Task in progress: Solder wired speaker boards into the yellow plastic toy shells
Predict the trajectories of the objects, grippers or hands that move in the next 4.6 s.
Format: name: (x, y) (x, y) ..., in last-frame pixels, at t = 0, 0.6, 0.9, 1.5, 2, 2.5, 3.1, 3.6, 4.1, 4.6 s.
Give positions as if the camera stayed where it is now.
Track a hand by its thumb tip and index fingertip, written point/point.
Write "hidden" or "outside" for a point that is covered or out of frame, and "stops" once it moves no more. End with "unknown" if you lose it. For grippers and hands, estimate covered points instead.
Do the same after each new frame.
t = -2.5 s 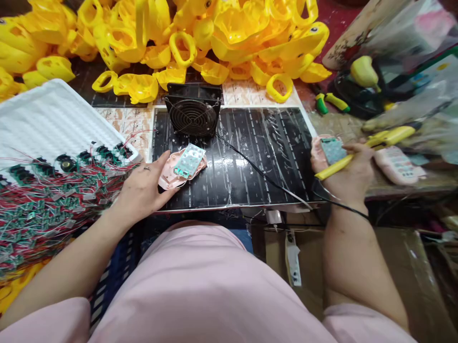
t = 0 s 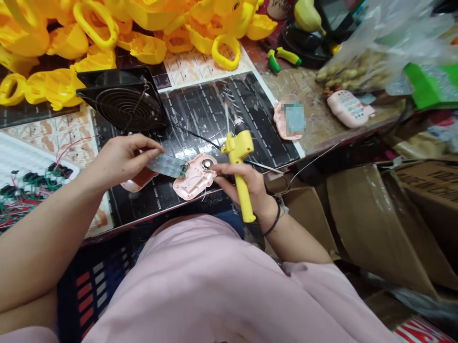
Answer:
yellow soldering gun: (239, 162) (248, 147) (219, 137) (237, 135) (234, 138) (234, 138) (275, 194) (244, 210) (252, 210) (244, 209)
pink toy phone shell with green circuit board: (193, 177) (199, 174) (200, 169) (206, 166) stops
left hand: (163, 147)/(165, 151) (197, 165)/(203, 171) (198, 195)/(206, 194) (194, 178)/(194, 183) (190, 174)/(188, 178) (193, 170)/(192, 176) stops
right hand: (214, 184)/(220, 174) (225, 165)/(231, 153) (207, 160)/(205, 149) (212, 160)/(217, 146) (212, 159)/(215, 147) (211, 159)/(215, 147) (267, 217)/(278, 172) (237, 214)/(241, 214) (242, 212)/(247, 214) (236, 213)/(239, 214)

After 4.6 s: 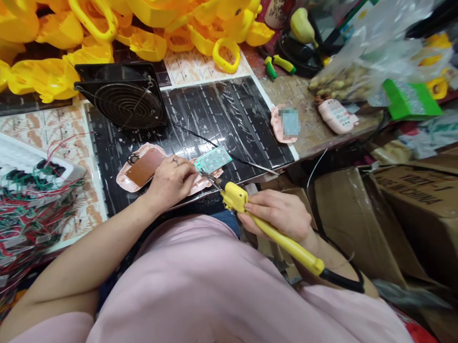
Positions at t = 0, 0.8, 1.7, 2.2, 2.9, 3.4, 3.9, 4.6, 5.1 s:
yellow soldering gun: (248, 209) (270, 173) (212, 149) (224, 168) (251, 211) (243, 210) (255, 211) (261, 166) (226, 147)
left hand: (195, 171)/(194, 176) (194, 171)/(194, 177) (194, 172)/(194, 175) (195, 172)/(194, 177) (195, 172)/(194, 177) (195, 172)/(193, 177) (195, 172)/(193, 177) (195, 173)/(193, 178) (169, 165)/(166, 149)
right hand: (239, 212)/(243, 214) (247, 194)/(255, 162) (207, 190)/(201, 161) unknown

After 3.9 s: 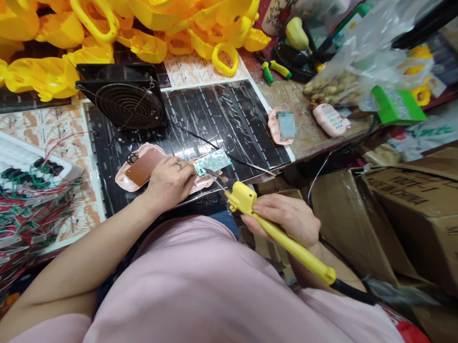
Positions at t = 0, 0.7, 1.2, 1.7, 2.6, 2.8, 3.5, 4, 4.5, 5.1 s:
yellow soldering gun: (254, 210) (259, 166) (225, 147) (302, 116) (219, 160) (217, 159) (205, 168) (202, 160) (201, 160) (199, 168)
pink toy phone shell with green circuit board: (205, 170) (207, 170) (203, 166) (271, 118) (270, 125) stops
pink toy phone shell with brown-backed circuit board: (141, 167) (141, 167) (142, 167) (144, 167) (169, 177) (169, 176) (167, 181) (169, 181) (176, 183) (175, 182)
left hand: (194, 172)/(192, 177) (194, 173)/(192, 178) (169, 164)/(167, 148) (148, 186)/(130, 157) (144, 162)/(145, 166) (140, 161)/(144, 162) (141, 188)/(146, 175) (160, 170)/(155, 167) (178, 178)/(183, 183) (171, 177)/(167, 177)
right hand: (243, 215)/(251, 215) (232, 185)/(231, 168) (212, 177)/(218, 153) (258, 131)/(280, 120) (196, 183)/(202, 167) (194, 182)/(199, 167) (189, 186)/(188, 177) (187, 182)/(184, 170) (192, 178)/(188, 168) (184, 184)/(182, 174)

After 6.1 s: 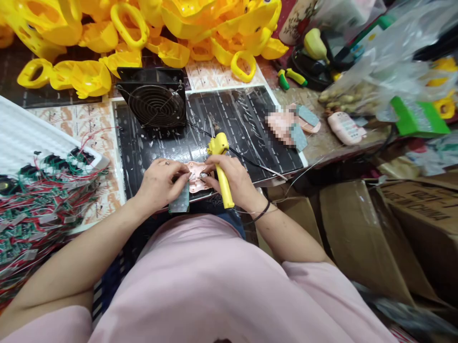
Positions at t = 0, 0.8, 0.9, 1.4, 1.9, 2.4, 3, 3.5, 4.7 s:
yellow soldering gun: (220, 157) (221, 156) (222, 156) (218, 157) (217, 159) (267, 212) (235, 213) (253, 208) (230, 182)
pink toy phone shell with brown-backed circuit board: (195, 177) (199, 177) (199, 177) (200, 180) (199, 183) (201, 183) (201, 185) (201, 184) (198, 186)
left hand: (187, 173)/(186, 176) (189, 175)/(189, 178) (190, 175)/(189, 177) (192, 170)/(191, 172) (191, 174)/(191, 177) (190, 174)/(190, 178) (191, 174)/(190, 177) (191, 175)/(190, 177) (180, 189)/(171, 184)
right hand: (205, 176)/(204, 165) (206, 176)/(205, 163) (207, 175)/(205, 163) (206, 174)/(204, 165) (203, 174)/(201, 166) (256, 214)/(266, 183) (224, 217)/(232, 218) (243, 211)/(247, 202) (206, 214)/(214, 190)

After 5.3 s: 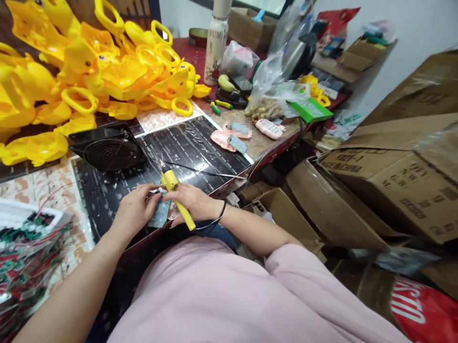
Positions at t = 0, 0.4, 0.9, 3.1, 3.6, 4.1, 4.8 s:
yellow soldering gun: (174, 191) (240, 126) (233, 127) hidden hidden (181, 166) (170, 183)
pink toy phone shell with brown-backed circuit board: (163, 208) (223, 136) (221, 137) hidden (237, 120) stops
yellow duck toy shell with ring handle: (30, 150) (30, 150) (30, 150) (30, 150) (28, 161) (122, 218) (131, 219)
white foam tray of wired boards: (25, 243) (25, 243) (25, 243) outside outside stops
left hand: (159, 195)/(158, 191) (138, 200)/(135, 193) (130, 215)/(133, 209) unknown
right hand: (167, 227)/(162, 202) (219, 146)/(225, 129) (224, 147)/(224, 128) unknown

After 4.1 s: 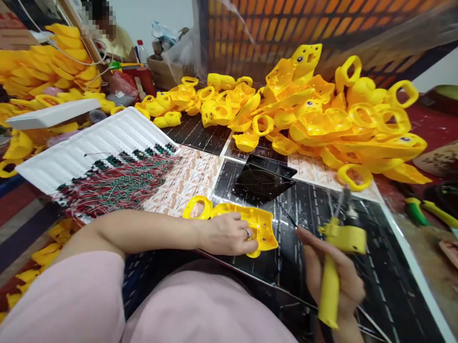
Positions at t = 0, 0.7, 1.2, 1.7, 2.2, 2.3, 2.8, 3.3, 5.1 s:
yellow soldering gun: (339, 250) (303, 247) (321, 239) (318, 239) (324, 242) (323, 242) (314, 250) (335, 257) (378, 336)
small speaker board with red wires: hidden hidden (216, 168) (256, 231) (270, 230) (272, 227) (269, 230) (252, 235) (250, 227)
left hand: (250, 244)/(245, 244) (175, 149)/(169, 149) (217, 170)/(205, 171) (263, 243)/(256, 236) (267, 248)/(278, 226) (266, 240)/(274, 225) (279, 228)/(265, 218) (274, 237)/(254, 224) (253, 221)/(252, 224)
right hand: (298, 248)/(308, 243) (268, 249)/(278, 243) (274, 238)/(293, 236) (272, 245)/(299, 236) (276, 235)/(303, 230) (276, 235)/(303, 230) (268, 241)/(288, 242) (284, 254)/(302, 248) (358, 331)/(394, 317)

